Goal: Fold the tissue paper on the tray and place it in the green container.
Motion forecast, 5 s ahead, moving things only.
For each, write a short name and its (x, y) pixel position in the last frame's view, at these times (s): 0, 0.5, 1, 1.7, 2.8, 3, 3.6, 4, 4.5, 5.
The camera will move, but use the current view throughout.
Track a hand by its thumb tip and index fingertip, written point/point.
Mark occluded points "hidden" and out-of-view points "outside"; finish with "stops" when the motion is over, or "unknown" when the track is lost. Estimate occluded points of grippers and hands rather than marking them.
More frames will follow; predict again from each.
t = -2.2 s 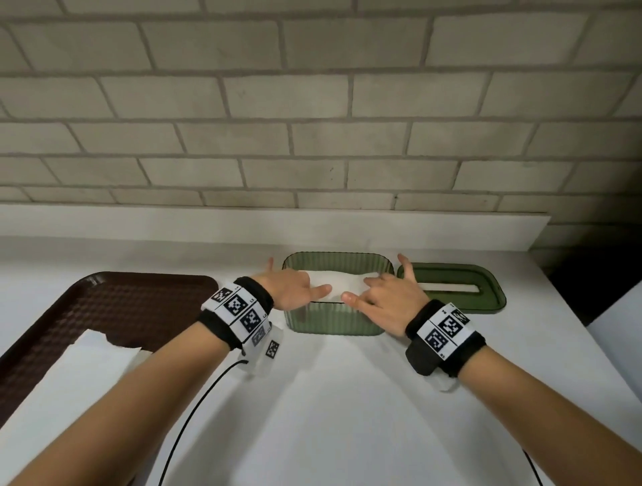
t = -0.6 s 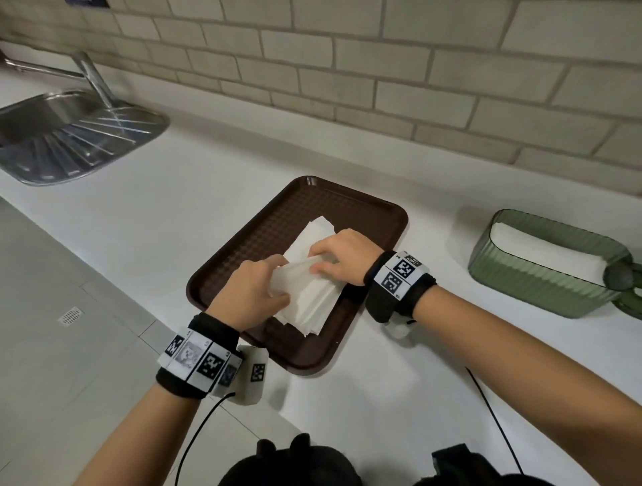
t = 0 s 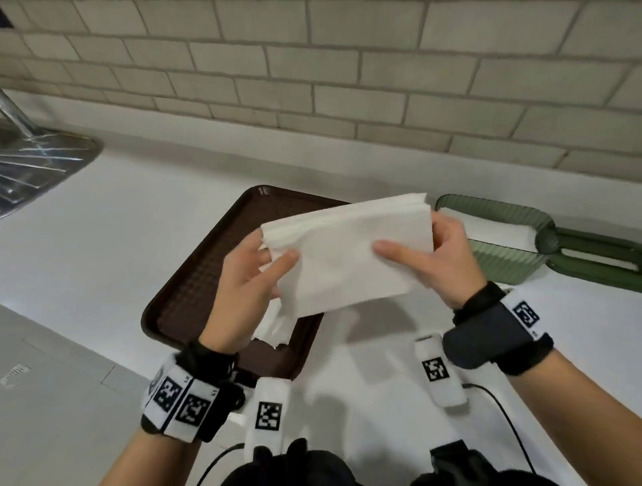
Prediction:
white tissue paper stack: (348, 253) (475, 298) (488, 309) (478, 324) (491, 230) stops
left hand: (295, 252)/(298, 228) (453, 299)/(443, 278) (466, 312)/(478, 289) (446, 320)/(449, 319) (449, 212)/(460, 188) (447, 209)/(451, 202) (475, 229)/(450, 246) (478, 228)/(448, 244) (476, 229)/(448, 242) (313, 271)/(315, 266)
right hand: (378, 248)/(382, 221) (494, 314)/(522, 302) (514, 328)/(536, 307) (518, 352)/(511, 335) (535, 233)/(545, 199) (530, 221)/(542, 208) (510, 227)/(540, 270) (500, 224)/(511, 266) (504, 235)/(530, 274) (402, 263)/(409, 260)

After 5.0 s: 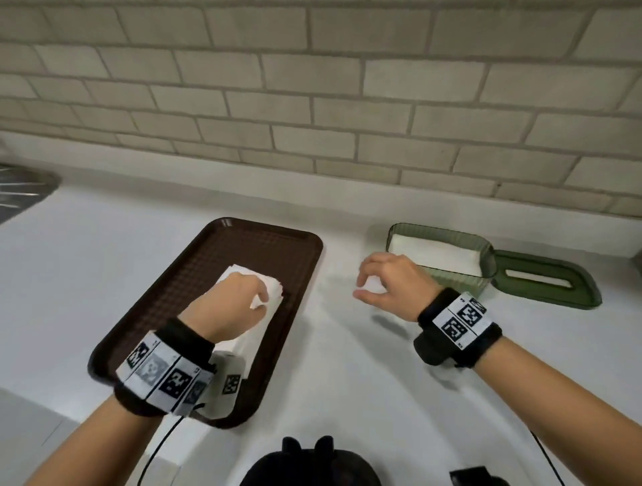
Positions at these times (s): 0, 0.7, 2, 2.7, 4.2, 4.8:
white tissue paper stack: (246, 316) (221, 325) (443, 375) (428, 363) (433, 326) (451, 222)
left hand: (268, 302)/(271, 297) (208, 328)/(208, 333) (389, 334)/(401, 341) (397, 349)/(400, 327) (411, 337)/(418, 317) (412, 213)/(405, 189)
right hand: (354, 291)/(362, 288) (236, 328)/(232, 305) (496, 388)/(500, 358) (453, 374)/(481, 329) (427, 355)/(451, 340) (486, 224)/(491, 215)

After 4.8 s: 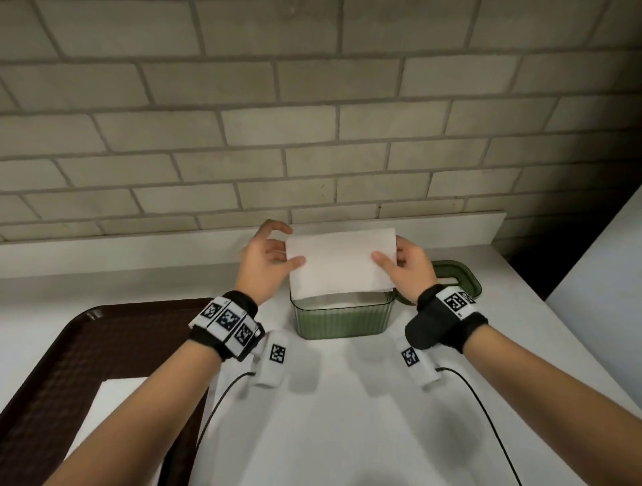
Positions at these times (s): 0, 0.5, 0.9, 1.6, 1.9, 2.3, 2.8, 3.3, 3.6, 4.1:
white tissue paper stack: (341, 263) (341, 285) (341, 289) (334, 296) (334, 296) (334, 296) (334, 296) (334, 296) (334, 296) hidden
white tissue paper stack: (108, 416) (108, 416) (108, 416) (108, 416) (108, 416) (126, 444) (126, 448) (205, 318) (342, 261) (342, 288)
left hand: (303, 260)/(291, 237) (307, 276)/(303, 247) (313, 308)/(315, 277) (212, 342)/(220, 324) (147, 466)/(123, 436) (123, 485)/(111, 462) (101, 479)/outside (136, 344)/(142, 344) (283, 281)/(298, 277) (311, 300)/(321, 299)
right hand: (374, 254)/(376, 243) (364, 278)/(376, 253) (355, 303)/(360, 275) (313, 328)/(315, 306) (193, 433)/(177, 412) (141, 442)/(128, 433) (118, 430)/(127, 427) (232, 316)/(241, 307) (372, 260)/(372, 257) (378, 289)/(367, 293)

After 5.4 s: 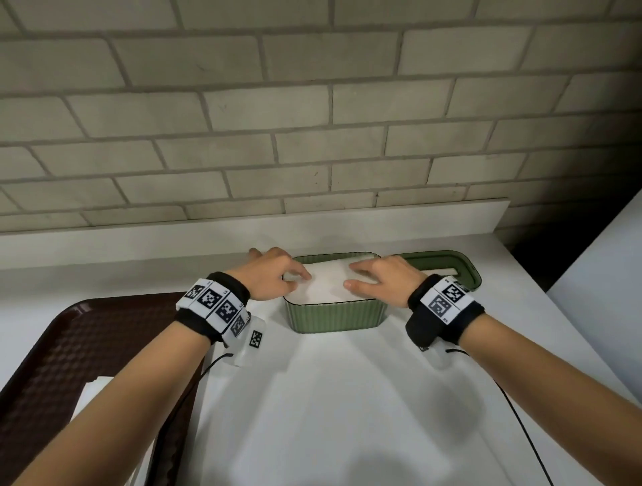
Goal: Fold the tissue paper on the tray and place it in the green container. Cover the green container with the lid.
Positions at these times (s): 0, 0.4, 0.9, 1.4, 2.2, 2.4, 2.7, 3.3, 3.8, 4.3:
white tissue paper stack: (331, 282) (326, 283) (326, 284) (321, 283) (336, 278) (335, 277) (335, 276) (327, 286) (328, 269) (322, 269)
green slotted lid: (441, 270) (441, 270) (441, 270) (441, 270) (441, 270) (425, 273) (427, 279) (339, 229) (304, 256) (295, 256)
left hand: (294, 284)/(310, 277) (301, 301)/(305, 286) (300, 305)/(299, 296) (315, 256)/(310, 258) (309, 267)/(291, 263) (305, 268)/(292, 269) (302, 267)/(301, 264) (311, 274)/(310, 260) (311, 298)/(289, 269) (306, 286)/(287, 272)
right hand: (346, 283)/(352, 268) (332, 297)/(369, 291) (337, 294)/(371, 289) (327, 284)/(334, 272) (437, 307)/(427, 275) (437, 308)/(431, 285) (448, 307)/(447, 299) (361, 200)/(346, 190) (335, 241)/(328, 250) (325, 282)/(327, 249)

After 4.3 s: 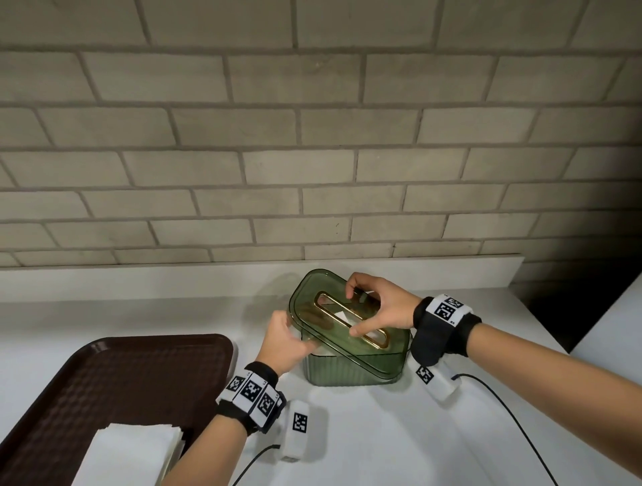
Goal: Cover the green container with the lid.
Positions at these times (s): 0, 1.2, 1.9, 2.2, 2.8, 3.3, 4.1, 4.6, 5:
white tissue paper stack: (344, 320) (347, 321) (351, 318) (361, 320) (362, 316) (353, 314) stops
left hand: (327, 337)/(306, 320) (340, 364)/(326, 279) (348, 354)/(336, 297) (355, 320)/(348, 311) (356, 306)/(354, 302) (347, 364)/(322, 295) (338, 318)/(333, 316) (333, 325)/(329, 336) (327, 318)/(320, 329)
right hand: (348, 334)/(350, 300) (344, 313)/(345, 308) (371, 366)/(375, 296) (369, 366)/(376, 294) (370, 368)/(375, 293) (371, 368)/(380, 292) (372, 324)/(377, 322) (369, 324)/(372, 325) (367, 325)/(371, 327)

